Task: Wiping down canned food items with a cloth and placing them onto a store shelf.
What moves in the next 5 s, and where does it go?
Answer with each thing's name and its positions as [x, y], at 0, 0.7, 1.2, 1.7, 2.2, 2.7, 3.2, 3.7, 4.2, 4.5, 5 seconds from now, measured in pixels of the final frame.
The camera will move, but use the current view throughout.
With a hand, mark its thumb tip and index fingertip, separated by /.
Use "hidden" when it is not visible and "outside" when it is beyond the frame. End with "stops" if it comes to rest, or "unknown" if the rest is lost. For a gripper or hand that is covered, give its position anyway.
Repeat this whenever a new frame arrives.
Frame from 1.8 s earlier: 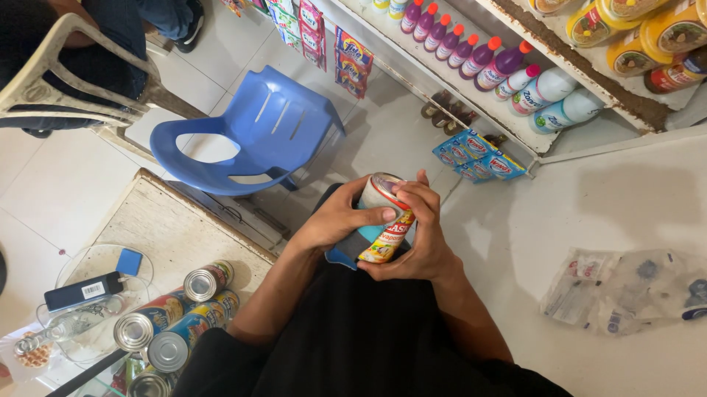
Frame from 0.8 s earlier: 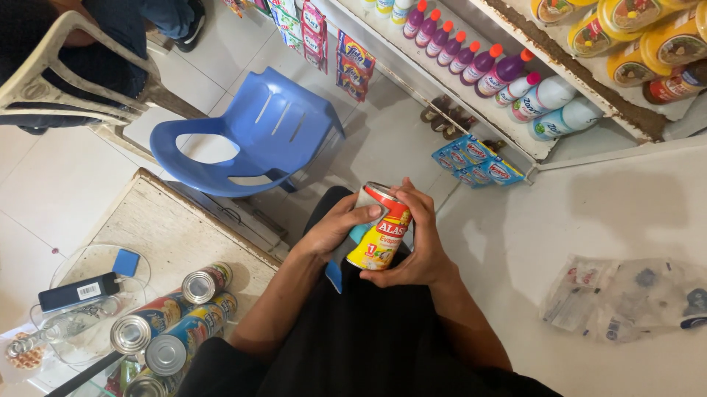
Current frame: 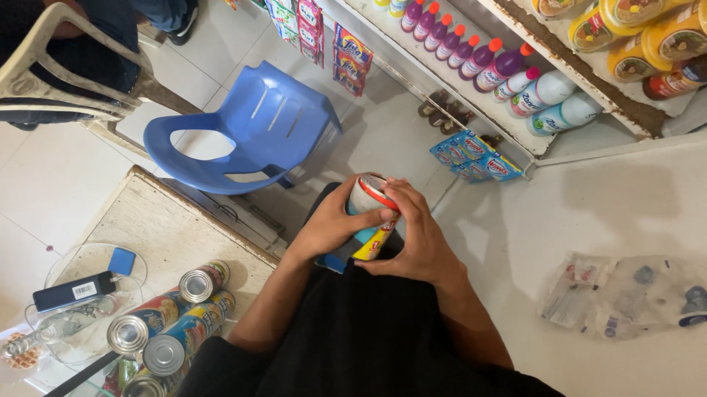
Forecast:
red and yellow Alaska milk can: [373, 217] [373, 218] [375, 216] [376, 221] [371, 220] [373, 218] [370, 227] [370, 220] [376, 232] [373, 227] [372, 222]
left hand: [396, 221]/[387, 181] [379, 211]/[382, 204] [396, 221]/[390, 184] [379, 215]/[385, 203] [370, 201]/[381, 202] [391, 217]/[388, 197] [366, 205]/[379, 206] [386, 217]/[385, 200] [376, 213]/[386, 211] [377, 211]/[384, 208] [397, 221]/[394, 194]
right hand: [353, 261]/[389, 190] [358, 264]/[403, 182] [352, 261]/[390, 187] [355, 267]/[394, 193] [357, 268]/[394, 187] [356, 263]/[387, 189] [357, 273]/[390, 196] [354, 266]/[384, 188] [362, 285]/[393, 197] [360, 278]/[389, 190] [356, 272]/[378, 189]

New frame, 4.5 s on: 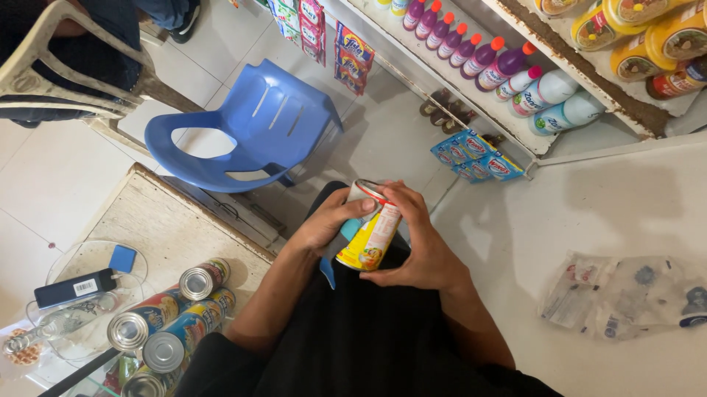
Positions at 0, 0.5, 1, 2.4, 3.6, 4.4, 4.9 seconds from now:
left hand: [374, 210]/[380, 207] [393, 219]/[390, 192] [386, 218]/[384, 199] [384, 214]/[383, 195] [371, 204]/[379, 197] [370, 202]/[376, 197] [381, 210]/[383, 195]
right hand: [357, 277]/[385, 188] [352, 271]/[374, 188] [353, 271]/[373, 188] [348, 267]/[373, 186] stops

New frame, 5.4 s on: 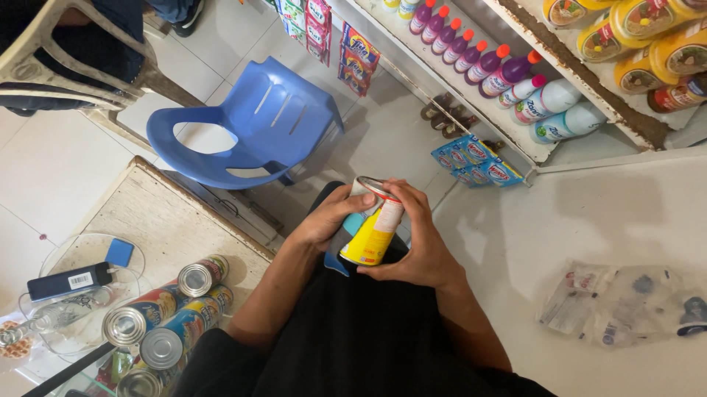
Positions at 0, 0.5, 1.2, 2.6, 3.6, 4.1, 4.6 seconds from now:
left hand: [373, 201]/[383, 200] [389, 208]/[383, 189] [373, 205]/[383, 201] [372, 200]/[382, 200] [389, 202]/[389, 188] [387, 212]/[389, 195] [382, 212]/[384, 197]

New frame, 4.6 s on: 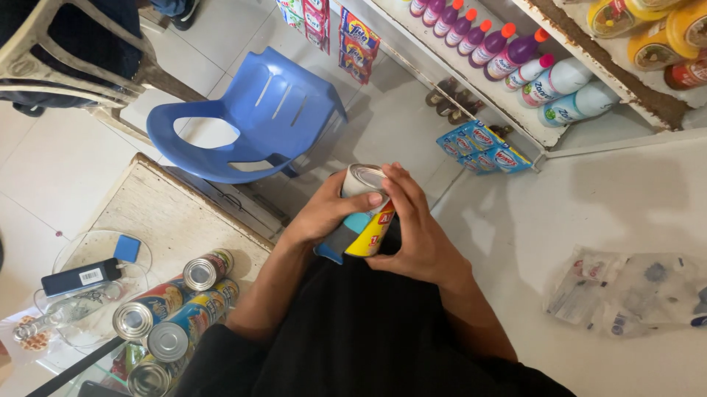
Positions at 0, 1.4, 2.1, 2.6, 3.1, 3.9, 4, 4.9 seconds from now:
red and yellow Alaska milk can: [369, 212] [362, 193] [368, 185] [372, 187] [384, 195] [363, 188] [361, 189] [393, 188]
grey, teal and blue cloth: [351, 222] [350, 208] [356, 207] [359, 209] [363, 217] [349, 211] [347, 212] [386, 213]
left hand: [380, 205]/[383, 189] [370, 177]/[367, 174] [354, 186]/[365, 149] [355, 187]/[366, 137] [361, 204]/[378, 139] [340, 193]/[355, 132] [335, 192]/[355, 132] [401, 201]/[386, 136]
right hand: [357, 250]/[383, 181] [361, 248]/[405, 166] [375, 234]/[404, 183] [407, 217]/[397, 188] [437, 181]/[396, 210] [369, 246]/[397, 192] [371, 247]/[394, 195] [406, 223]/[419, 165]

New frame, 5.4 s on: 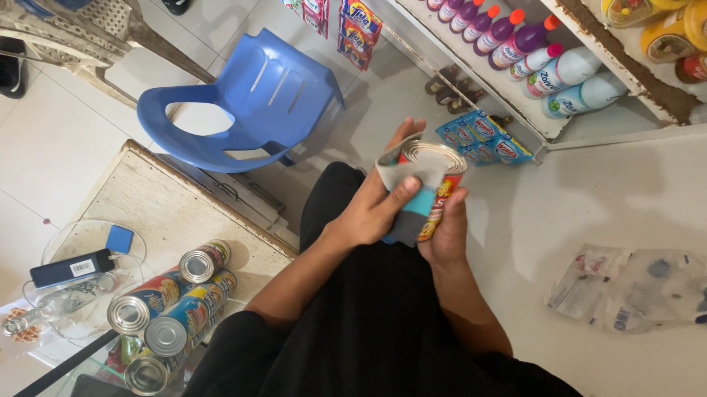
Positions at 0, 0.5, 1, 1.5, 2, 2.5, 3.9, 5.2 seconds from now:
red and yellow Alaska milk can: [428, 190] [436, 181] [414, 199] [418, 192] [432, 180] [406, 202] [439, 178] [422, 182]
grey, teal and blue cloth: [411, 198] [433, 206] [385, 187] [409, 196] [429, 202] [397, 187] [425, 184] [418, 211]
left hand: [417, 184]/[411, 120] [439, 205]/[409, 136] [372, 153]/[392, 112] [404, 169]/[387, 106] [419, 201]/[398, 133] [412, 157]/[388, 100] [438, 207]/[415, 144] [408, 204]/[383, 137]
right hand: [467, 195]/[436, 165] [461, 177]/[449, 156] [414, 213]/[435, 158] [426, 211]/[435, 162] [446, 188]/[445, 152] [441, 191]/[435, 162] [452, 201]/[450, 150] [456, 187]/[445, 136]

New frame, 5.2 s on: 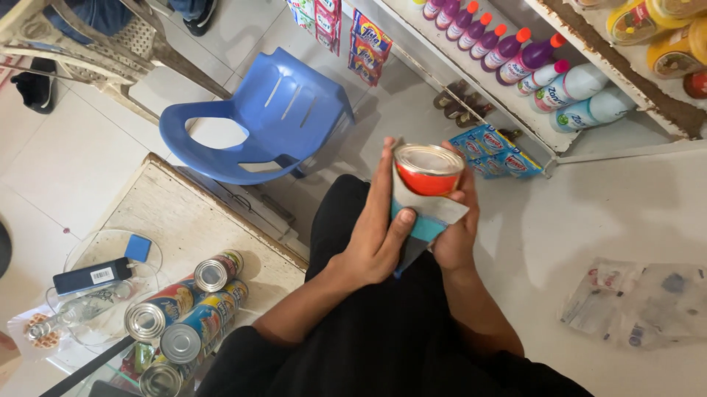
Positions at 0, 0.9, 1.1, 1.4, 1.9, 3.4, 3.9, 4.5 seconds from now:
red and yellow Alaska milk can: [426, 190] [417, 197] [421, 193] [434, 188] [446, 177] [429, 183] [443, 180] [438, 182]
grey, teal and blue cloth: [422, 218] [404, 196] [400, 211] [418, 209] [425, 207] [410, 200] [424, 204] [419, 207]
left hand: [412, 211]/[388, 146] [396, 188]/[384, 124] [390, 189]/[393, 139] [422, 205]/[394, 137] [434, 215]/[407, 152] [424, 194]/[406, 135] [436, 202]/[420, 142] [433, 217]/[417, 160]
right hand: [460, 195]/[449, 145] [413, 210]/[443, 151] [436, 206]/[457, 145] [438, 201]/[455, 144] [445, 187]/[476, 140] [439, 183]/[445, 149] [453, 174]/[450, 143] [456, 182]/[452, 148]

